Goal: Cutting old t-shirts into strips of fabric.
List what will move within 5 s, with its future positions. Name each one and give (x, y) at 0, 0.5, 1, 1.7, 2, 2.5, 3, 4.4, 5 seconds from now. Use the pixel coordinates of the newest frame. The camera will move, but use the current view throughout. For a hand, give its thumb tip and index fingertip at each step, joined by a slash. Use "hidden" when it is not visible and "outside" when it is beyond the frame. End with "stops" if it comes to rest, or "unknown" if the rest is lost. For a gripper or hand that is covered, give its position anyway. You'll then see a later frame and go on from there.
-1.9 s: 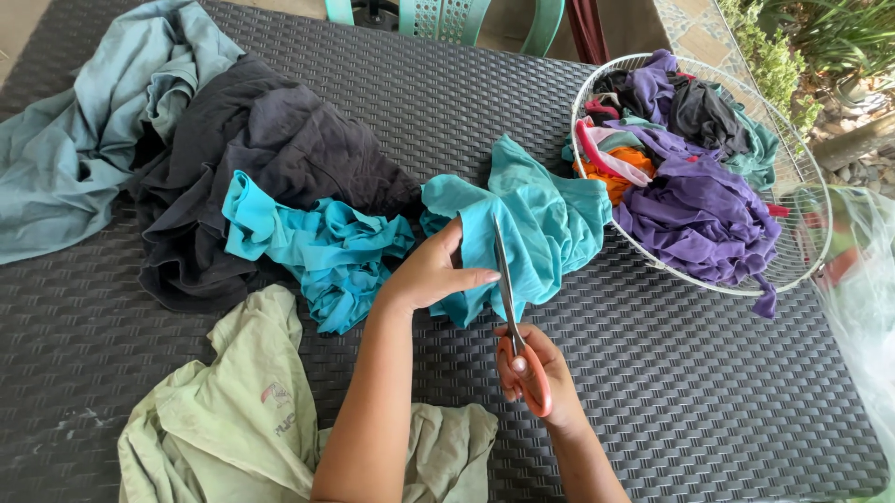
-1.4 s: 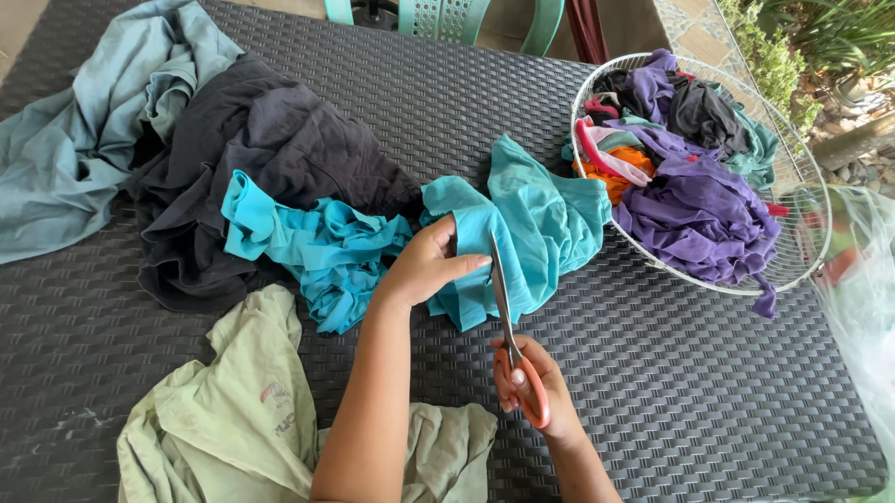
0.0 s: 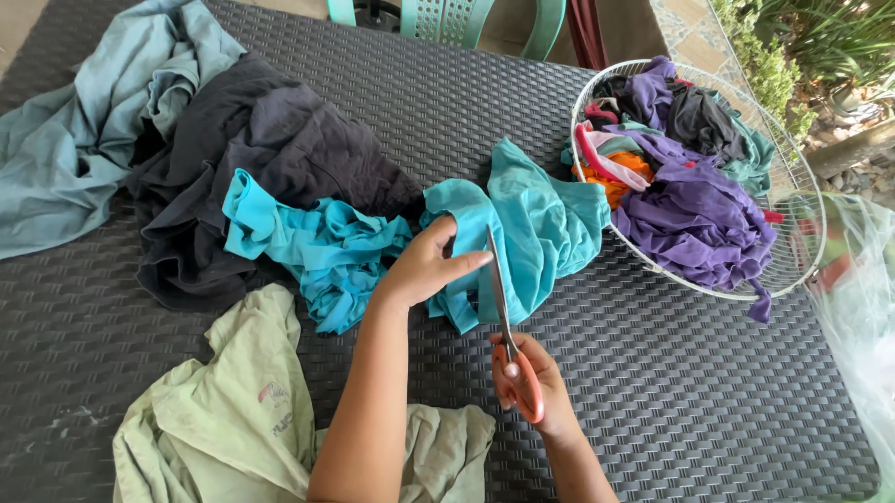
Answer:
left hand: (485, 260)/(485, 228) (488, 265)/(489, 221) (490, 269)/(488, 204) (473, 272)/(470, 233) (479, 277)/(481, 230) (485, 281)/(488, 219) (484, 281)/(486, 218) (484, 278)/(491, 233) (481, 279)/(486, 220)

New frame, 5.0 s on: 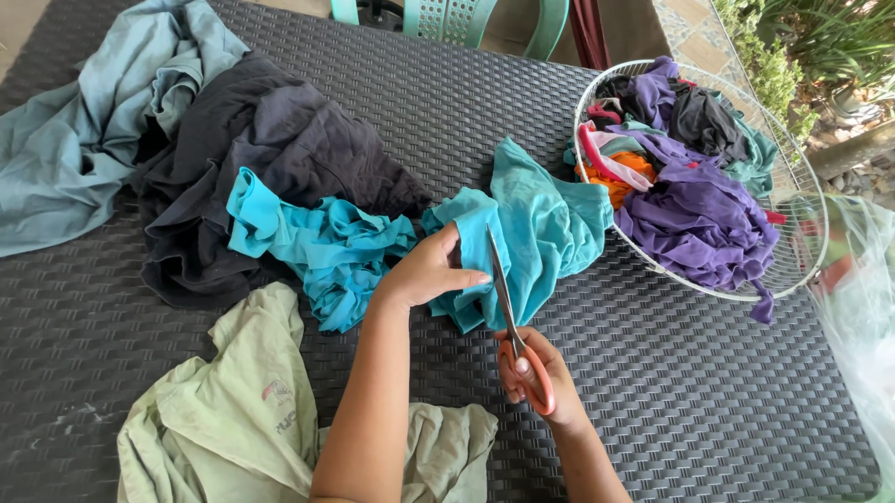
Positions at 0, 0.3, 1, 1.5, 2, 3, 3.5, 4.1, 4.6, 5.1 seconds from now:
orange-handled scissors: (512, 331) (511, 328) (521, 336) (506, 184) (627, 221) (544, 330) (526, 332) (524, 329) (521, 314) (521, 313)
turquoise t-shirt: (526, 232) (524, 234) (521, 234) (508, 255) (526, 208) (547, 220) stops
left hand: (484, 279)/(489, 220) (484, 289)/(490, 228) (435, 211)/(440, 201) (437, 210)/(454, 190) (407, 203)/(415, 186) (454, 206)/(482, 209) (477, 235)/(478, 193) (486, 251)/(483, 199) (498, 262)/(495, 207) (499, 263)/(495, 204)
right hand: (520, 357)/(497, 336) (519, 358)/(494, 335) (530, 373)/(508, 342) (517, 215)/(526, 186) (607, 247)/(629, 220) (540, 369)/(526, 330) (527, 370)/(510, 339) (526, 357)/(506, 336) (519, 343)/(503, 322) (524, 342)/(504, 322)

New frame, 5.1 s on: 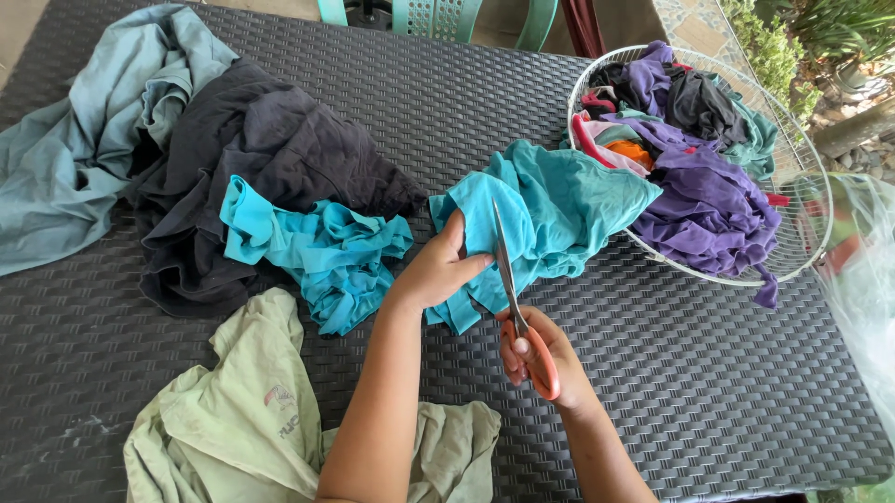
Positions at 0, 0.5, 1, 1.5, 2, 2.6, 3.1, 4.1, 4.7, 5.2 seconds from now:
orange-handled scissors: (515, 310) (515, 309) (513, 323) (513, 320) (514, 315) (516, 330) (514, 319) (516, 322) (514, 327) (507, 317)
left hand: (491, 260)/(485, 202) (491, 263)/(485, 199) (475, 230)/(484, 216) (490, 259)/(493, 222) (491, 263)/(493, 212) (486, 246)/(487, 217) (488, 249)/(483, 200) (497, 258)/(494, 224) (484, 255)/(489, 219) (489, 258)/(491, 217)
right hand: (517, 339)/(499, 320) (517, 339)/(498, 319) (513, 354)/(499, 332) (522, 355)/(496, 329) (518, 350)/(495, 325) (516, 361)/(500, 338) (519, 352)/(498, 326) (508, 355)/(500, 328) (514, 360)/(497, 334) (508, 351)/(490, 320)

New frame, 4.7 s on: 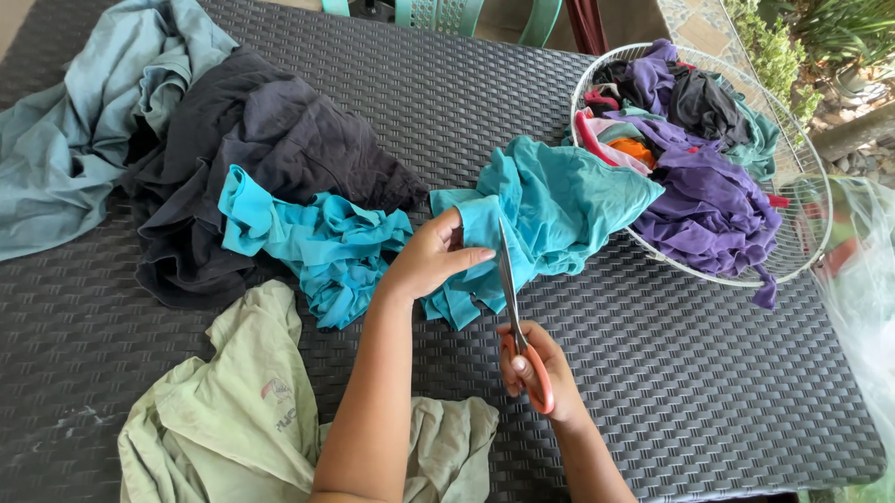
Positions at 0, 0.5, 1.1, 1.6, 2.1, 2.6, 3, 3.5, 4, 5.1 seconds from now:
left hand: (488, 254)/(493, 218) (493, 258)/(495, 216) (492, 268)/(497, 216) (493, 272)/(490, 204) (493, 272)/(495, 211) (488, 270)/(490, 215) (486, 272)/(491, 228) (500, 278)/(500, 223) (502, 279)/(503, 221) (507, 281)/(507, 234)

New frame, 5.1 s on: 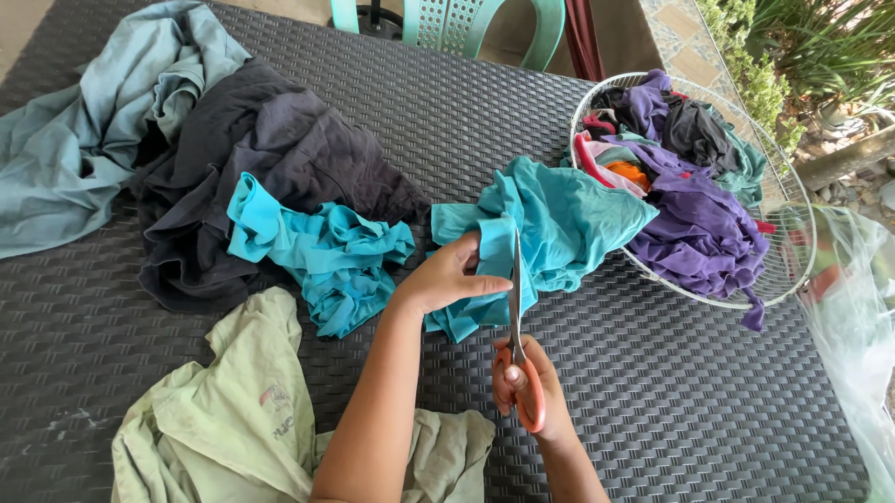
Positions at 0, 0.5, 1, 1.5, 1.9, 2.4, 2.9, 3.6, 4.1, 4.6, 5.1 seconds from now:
orange-handled scissors: (515, 340) (512, 344) (512, 331) (514, 323) (513, 331) (509, 344) (516, 335) (520, 332) (562, 331) (516, 205) (630, 235)
turquoise t-shirt: (538, 233) (539, 235) (538, 233) (536, 235) (538, 233) (537, 235) (538, 235) (536, 237) (528, 239) (488, 255) (511, 246)
left hand: (506, 289)/(508, 242) (499, 277)/(505, 240) (501, 276)/(502, 228) (495, 287)/(496, 222) (499, 286)/(501, 234) (489, 271)/(495, 238) (499, 279)/(499, 221) (500, 289)/(501, 223) (459, 222)/(474, 218) (476, 262)/(489, 268) (458, 229)/(474, 232)
right hand: (511, 368)/(495, 348) (510, 372)/(493, 350) (510, 357)/(491, 339) (515, 351)/(494, 333) (507, 358)/(497, 344) (505, 367)/(492, 352) (513, 366)/(496, 341) (511, 359)/(499, 339) (552, 362)/(543, 334) (495, 236)/(506, 208) (583, 255)/(616, 243)

